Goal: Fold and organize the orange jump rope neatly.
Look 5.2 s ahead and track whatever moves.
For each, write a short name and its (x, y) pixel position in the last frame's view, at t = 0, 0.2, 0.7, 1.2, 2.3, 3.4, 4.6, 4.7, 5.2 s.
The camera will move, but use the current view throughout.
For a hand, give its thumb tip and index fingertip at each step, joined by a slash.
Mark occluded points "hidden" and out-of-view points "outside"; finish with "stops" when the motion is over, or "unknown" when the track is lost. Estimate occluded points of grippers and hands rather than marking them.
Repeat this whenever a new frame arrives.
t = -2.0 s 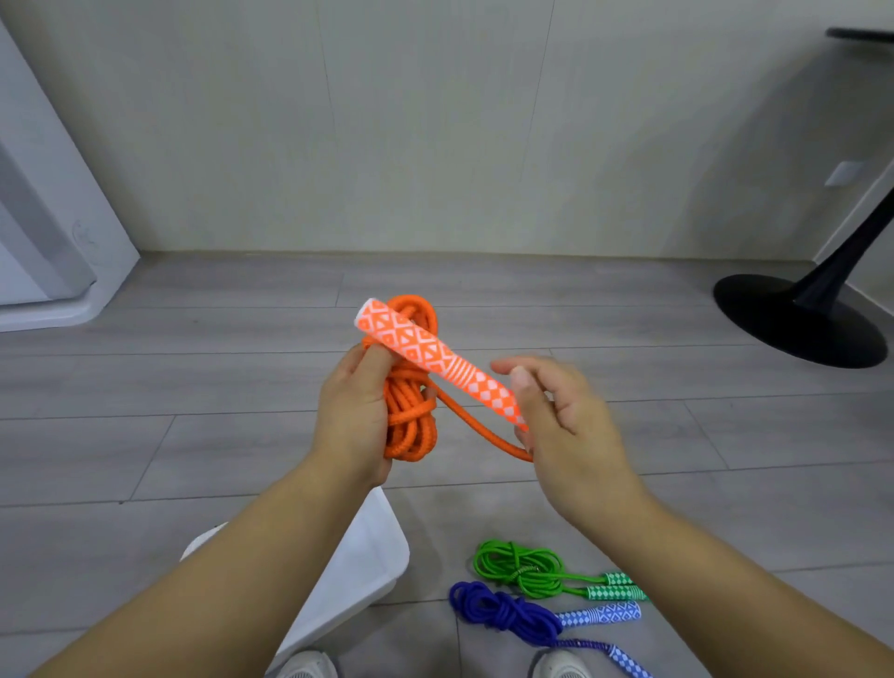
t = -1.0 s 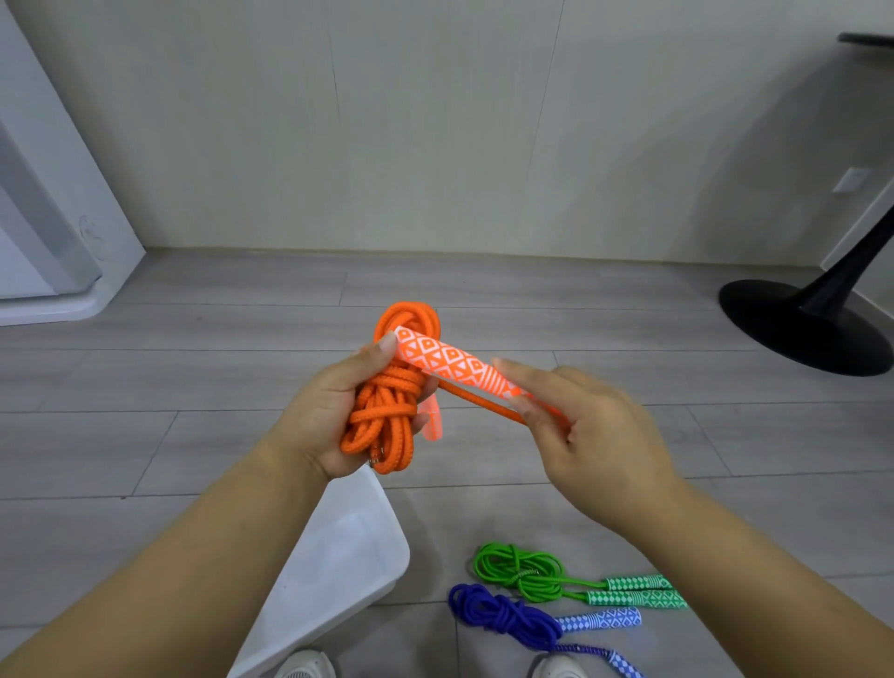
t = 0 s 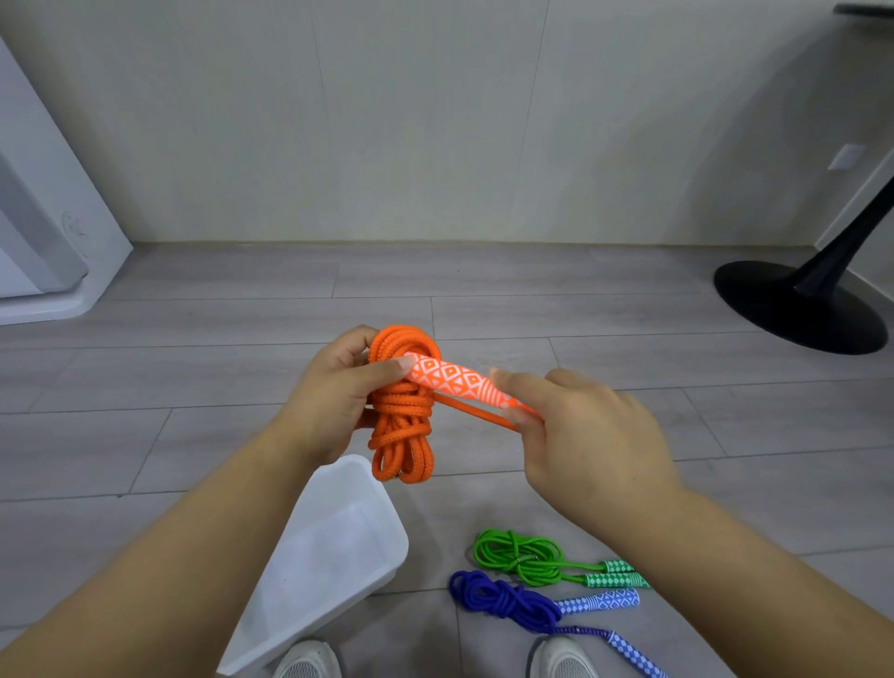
orange jump rope: (404, 401) (403, 409) (408, 407) (412, 397) (413, 423) (422, 439) (468, 417) (460, 415) (466, 430)
left hand: (417, 368)/(409, 354) (423, 389)/(424, 360) (417, 380)/(414, 357) (403, 355)/(416, 354) (403, 377)/(412, 380) (429, 409)/(432, 393) (467, 393)/(468, 368) (458, 388)/(462, 363) (468, 393)/(481, 372)
right hand: (512, 395)/(479, 335) (509, 390)/(473, 336) (510, 399)/(477, 341) (514, 385)/(494, 346) (523, 415)/(464, 345) (485, 411)/(478, 391) (492, 419)/(467, 392) (486, 439)/(467, 385) (463, 401)/(504, 380)

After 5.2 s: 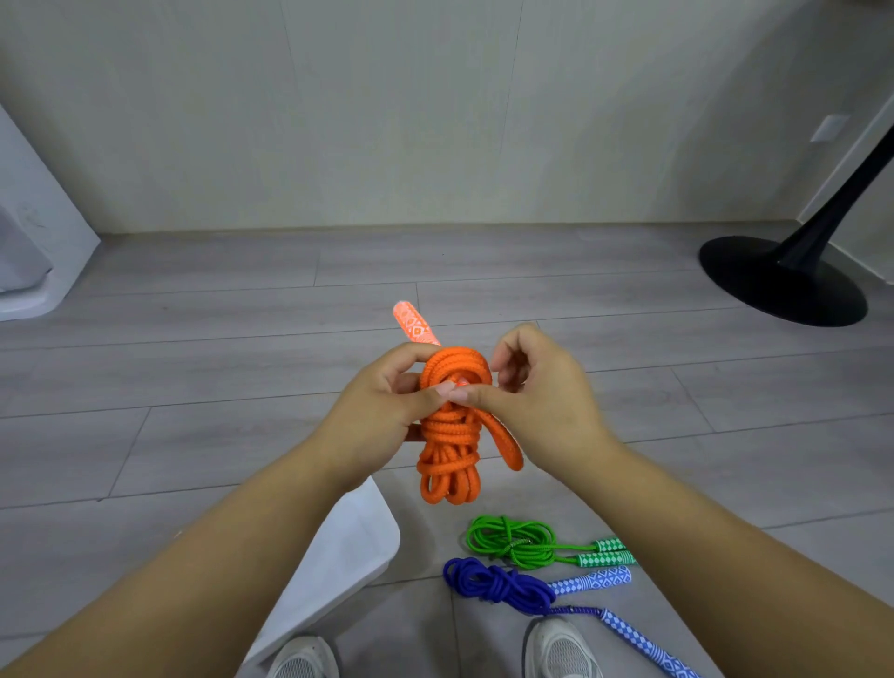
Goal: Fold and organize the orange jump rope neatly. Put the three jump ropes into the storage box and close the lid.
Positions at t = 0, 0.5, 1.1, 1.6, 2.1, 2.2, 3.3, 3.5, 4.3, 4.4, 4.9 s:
orange jump rope: (451, 424) (450, 454) (421, 445) (417, 446) (430, 396) (426, 390) (263, 483) (248, 506) (275, 544) stops
left hand: (453, 385)/(465, 362) (467, 416)/(484, 395) (459, 394)/(456, 396) (428, 420)/(436, 405) (449, 387)/(430, 355) (437, 366)/(426, 343) (211, 519)/(199, 477) (209, 534)/(189, 509) (255, 556)/(238, 537) (248, 562)/(237, 537) (232, 550)/(238, 534)
right hand: (447, 394)/(489, 370) (458, 369)/(440, 374) (498, 383)/(490, 397) (431, 473)/(416, 371) (419, 419)/(432, 400) (411, 425)/(432, 376) (402, 476)/(382, 441) (363, 475)/(345, 456) (335, 532)/(319, 523) (336, 529)/(321, 524) (325, 525)/(323, 522)

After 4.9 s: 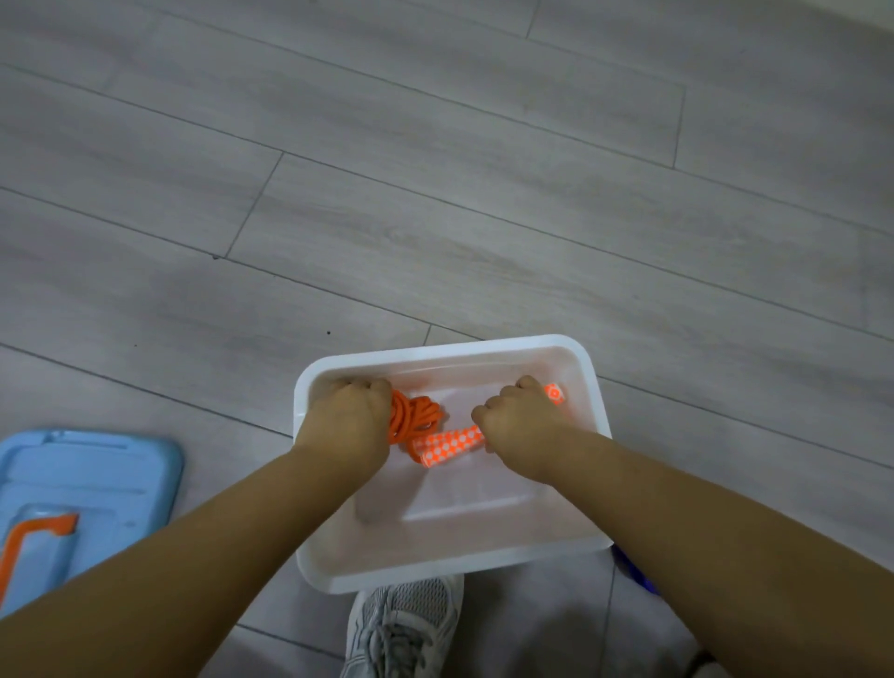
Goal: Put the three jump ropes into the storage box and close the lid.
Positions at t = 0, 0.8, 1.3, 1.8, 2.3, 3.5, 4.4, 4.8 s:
orange jump rope: (418, 422) (449, 434) (456, 425) (470, 414) hidden (563, 447) stops
blue jump rope: (633, 570) (633, 570) (633, 570) (633, 570) (633, 570) (647, 584) (657, 532) (677, 454)
left hand: (374, 409)/(381, 387) (409, 459)/(414, 456) (403, 468)/(415, 414) (449, 421)/(446, 394) (772, 538)/(740, 481) (684, 590)/(695, 565) (733, 591)/(709, 533) (857, 520)/(812, 490)
right hand: (495, 426)/(489, 417) (497, 438)/(493, 410) (502, 418)/(483, 396) (534, 440)/(515, 425) (882, 585)/(846, 534) outside/(799, 631) (840, 664)/(831, 641) outside

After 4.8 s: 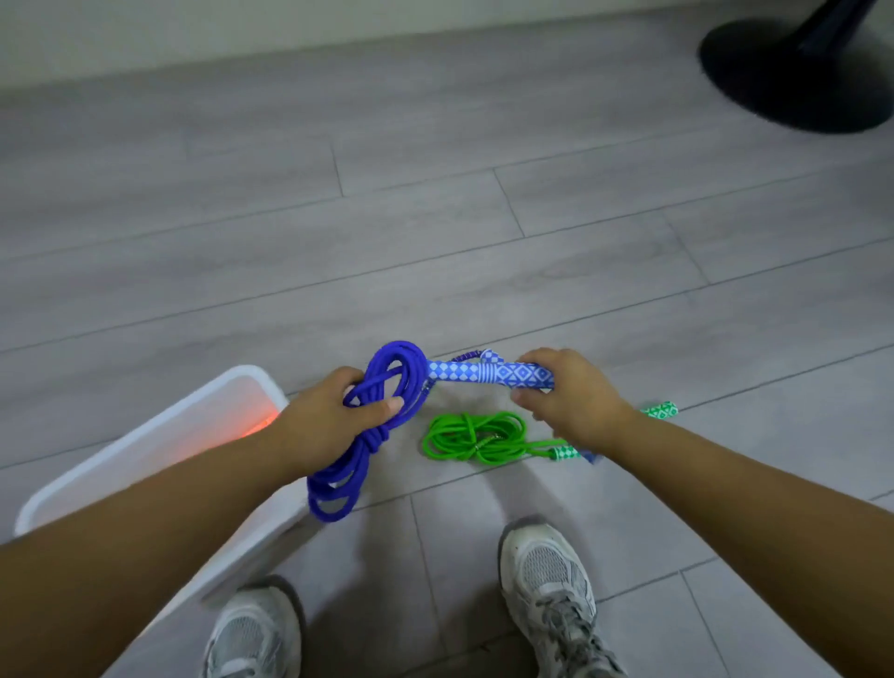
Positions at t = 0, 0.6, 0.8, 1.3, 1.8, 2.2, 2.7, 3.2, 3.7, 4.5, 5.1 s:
blue jump rope: (384, 408) (272, 309) (243, 317) (265, 306) (241, 334) (214, 387) (198, 472) (244, 549) (223, 551) (233, 540) (233, 540)
white plastic storage box: (175, 468) (175, 468) (175, 468) (175, 468) (175, 468) (175, 468) (175, 468) (243, 491) (232, 497) (216, 481) (216, 481)
left hand: (401, 397)/(383, 393) (176, 216)/(233, 291) (165, 255)/(191, 290) (215, 326)/(141, 284) (102, 328)/(113, 296) (75, 425)/(66, 416) (58, 537)/(57, 512) (64, 564)/(78, 515) (84, 523)/(92, 493) (407, 439)/(410, 421) (483, 453)/(492, 398)
right hand: (509, 393)/(506, 373) (317, 300)/(330, 257) (258, 364)/(267, 308) (245, 367)/(176, 337) (185, 359)/(130, 318) (86, 488)/(104, 369) (170, 504)/(119, 445) (237, 544)/(192, 530) (192, 547)/(172, 530) (509, 430)/(507, 417) (589, 463)/(567, 420)

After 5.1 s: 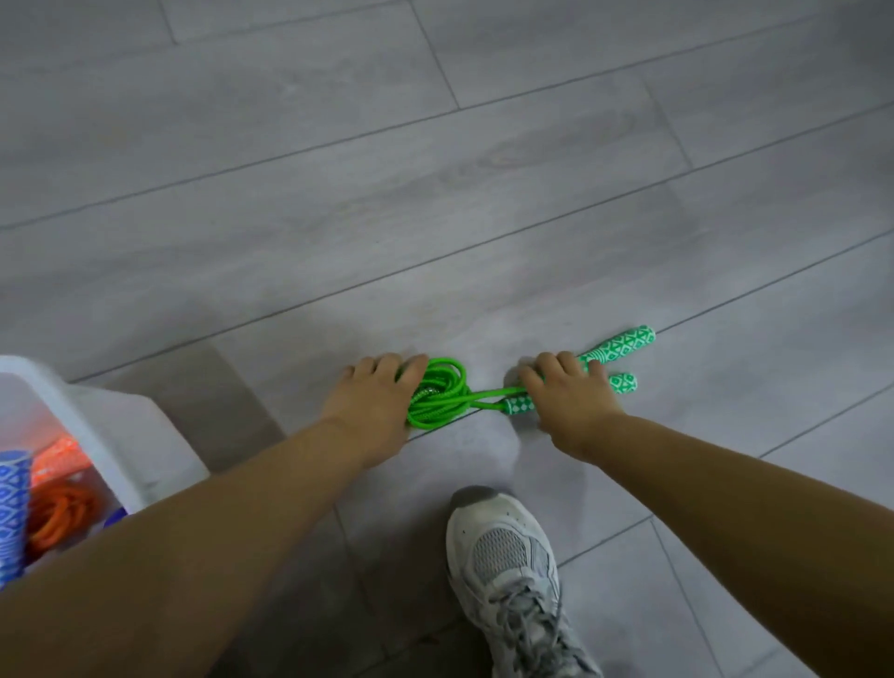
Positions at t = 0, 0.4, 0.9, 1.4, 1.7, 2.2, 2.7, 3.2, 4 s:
green jump rope: (447, 393) (400, 380) (340, 323) (53, 300) outside outside outside outside outside
white plastic storage box: (70, 468) (70, 468) (70, 468) (70, 468) (70, 468) (49, 522) (20, 519) outside outside
left hand: (415, 416)/(424, 343) (383, 407)/(366, 367) (320, 316)/(303, 327) outside/(50, 343) outside outside outside outside outside
right hand: (548, 412)/(521, 361) (533, 397)/(531, 373) (375, 345)/(375, 339) (35, 416)/outside outside outside outside outside outside

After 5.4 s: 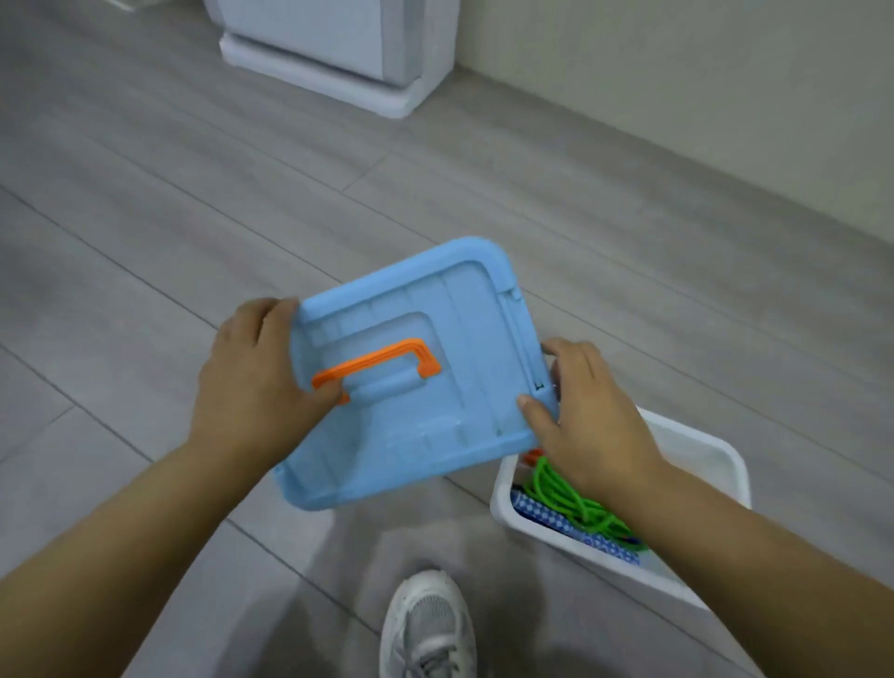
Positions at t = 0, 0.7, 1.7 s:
blue lid with orange handle: (398, 375) (710, 492) (646, 491)
left hand: (342, 388)/(293, 303) (644, 426)/(647, 336) (533, 446)/(514, 410)
right hand: (521, 393)/(534, 338) (820, 541)/(823, 506) (735, 546)/(737, 536)

